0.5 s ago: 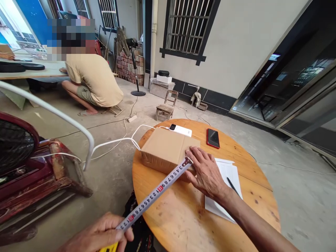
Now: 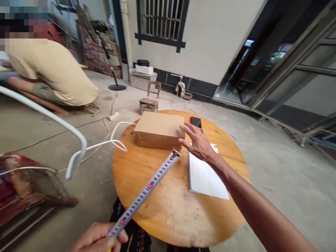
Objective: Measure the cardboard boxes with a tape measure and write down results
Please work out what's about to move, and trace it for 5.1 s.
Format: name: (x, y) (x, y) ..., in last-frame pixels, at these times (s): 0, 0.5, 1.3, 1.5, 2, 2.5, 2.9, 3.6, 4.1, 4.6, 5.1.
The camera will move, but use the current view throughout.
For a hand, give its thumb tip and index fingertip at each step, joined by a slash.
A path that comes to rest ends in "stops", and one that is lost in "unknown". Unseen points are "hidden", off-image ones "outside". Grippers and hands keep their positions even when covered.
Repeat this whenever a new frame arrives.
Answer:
yellow tape measure: (117, 248) (148, 239) (196, 198) (195, 198) (198, 200) (198, 200) (198, 201) (199, 204) stops
black pen: (217, 172) (220, 170) (242, 176) (254, 178) (248, 183) (236, 178) (237, 177) (240, 182) (234, 183) stops
right hand: (182, 140)/(181, 129) (224, 179)/(222, 177) (242, 180)/(230, 172) (250, 184)/(246, 174) (236, 179)/(233, 180) (225, 178)/(220, 173) (226, 177)/(220, 172) (221, 178)/(217, 179) (219, 179)/(215, 182) stops

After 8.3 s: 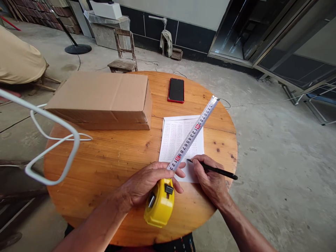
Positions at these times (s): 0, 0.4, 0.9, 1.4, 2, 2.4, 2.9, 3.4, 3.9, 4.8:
yellow tape measure: (160, 203) (160, 203) (160, 202) (159, 202) (160, 203) (159, 202) (159, 202) (159, 202) (159, 202) (155, 210)
black pen: (212, 169) (213, 168) (215, 169) (214, 169) (219, 168) (216, 167) (216, 167) (216, 168) (214, 168) (193, 149)
left hand: (177, 173)/(186, 177) (177, 173)/(186, 175) (176, 173)/(185, 175) (176, 173)/(184, 179) (175, 172)/(184, 176) (176, 174)/(184, 179) (177, 174)/(184, 180) (176, 173)/(184, 176) (174, 174)/(183, 177) (172, 180)/(182, 184)
right hand: (195, 161)/(191, 164) (197, 161)/(192, 163) (197, 160)/(193, 162) (197, 160)/(193, 163) (200, 159)/(197, 162) (199, 159)/(195, 161) (198, 159)/(195, 162) (199, 160)/(195, 163) (204, 158)/(200, 149) (208, 150)/(199, 138)

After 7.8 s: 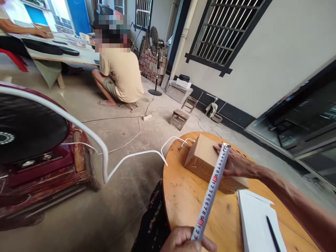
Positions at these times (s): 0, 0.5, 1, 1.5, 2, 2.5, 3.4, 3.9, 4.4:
brown cardboard box: (213, 163) (217, 171) (223, 180) (224, 179) (225, 180) (225, 180) (220, 176) (223, 172) (228, 166)
right hand: (219, 168)/(216, 151) (226, 178)/(222, 151) (238, 181)/(238, 160) (236, 179)/(236, 158) (236, 179)/(235, 159) (237, 180)/(236, 160) (231, 193)/(226, 160) (235, 180)/(226, 158) (245, 159)/(232, 156)

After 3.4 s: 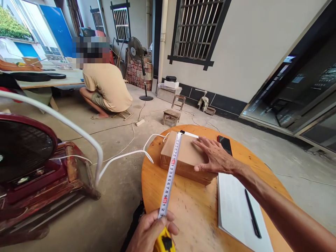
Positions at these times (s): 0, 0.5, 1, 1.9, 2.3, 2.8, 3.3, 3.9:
brown cardboard box: (188, 157) (190, 153) (192, 146) (196, 142) (197, 141) (198, 141) (197, 141) (199, 147)
yellow tape measure: hidden hidden hidden (191, 222) (198, 220) (203, 222) (199, 221) (151, 185)
right hand: (195, 169)/(193, 142) (198, 157)/(193, 140) (201, 136)/(197, 137) (207, 127)/(208, 137) (205, 130)/(210, 137) (205, 130)/(207, 138) (205, 129)/(208, 138) (212, 128)/(202, 138)

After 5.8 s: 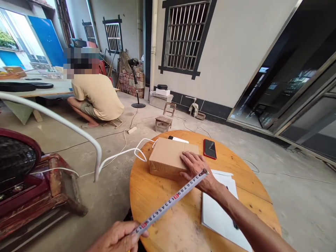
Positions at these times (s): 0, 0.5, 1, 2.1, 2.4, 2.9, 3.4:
brown cardboard box: (173, 158) (173, 150) stops
yellow tape measure: hidden hidden outside (201, 244) (205, 245) outside (224, 248)
black pen: (235, 223) (235, 223) (235, 223) (226, 206) (259, 212) (301, 244) (270, 235)
right hand: (183, 172)/(180, 157) (191, 162)/(190, 152) (250, 220)/(239, 214) (237, 218)/(229, 219) (261, 215)/(253, 211) (286, 234)/(276, 231) (251, 221)/(247, 224)

